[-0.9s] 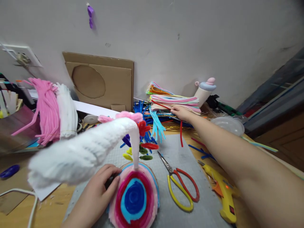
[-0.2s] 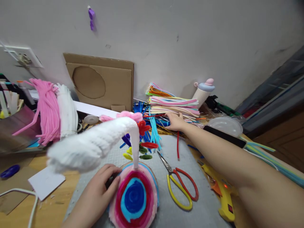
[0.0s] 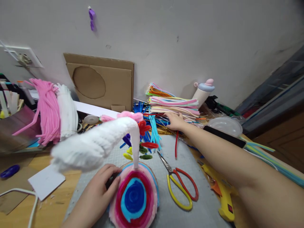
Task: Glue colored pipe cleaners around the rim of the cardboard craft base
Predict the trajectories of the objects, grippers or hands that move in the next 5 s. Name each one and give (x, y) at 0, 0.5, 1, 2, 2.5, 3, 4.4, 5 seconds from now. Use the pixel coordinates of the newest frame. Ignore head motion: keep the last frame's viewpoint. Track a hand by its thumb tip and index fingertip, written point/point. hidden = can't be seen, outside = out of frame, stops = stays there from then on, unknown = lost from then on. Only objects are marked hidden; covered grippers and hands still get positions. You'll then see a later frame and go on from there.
light blue pipe cleaner: hidden hidden hidden hidden hidden outside (130, 159) (126, 158)
bent red pipe cleaner: (178, 134) (180, 122) (179, 128) stops
left hand: (122, 176)/(124, 176) (122, 176)/(124, 176) (118, 177)/(123, 174) (117, 177)/(122, 173) (115, 172)/(118, 169) (103, 167)/(107, 159) (115, 171)/(119, 162) (115, 180)/(115, 176)
right hand: (164, 122)/(164, 116) (152, 126)/(155, 127) (168, 106)/(166, 110) (151, 130)/(154, 127) (151, 118)/(153, 118) (282, 130)/(242, 143) (145, 156)/(145, 153) (136, 150)/(137, 147)

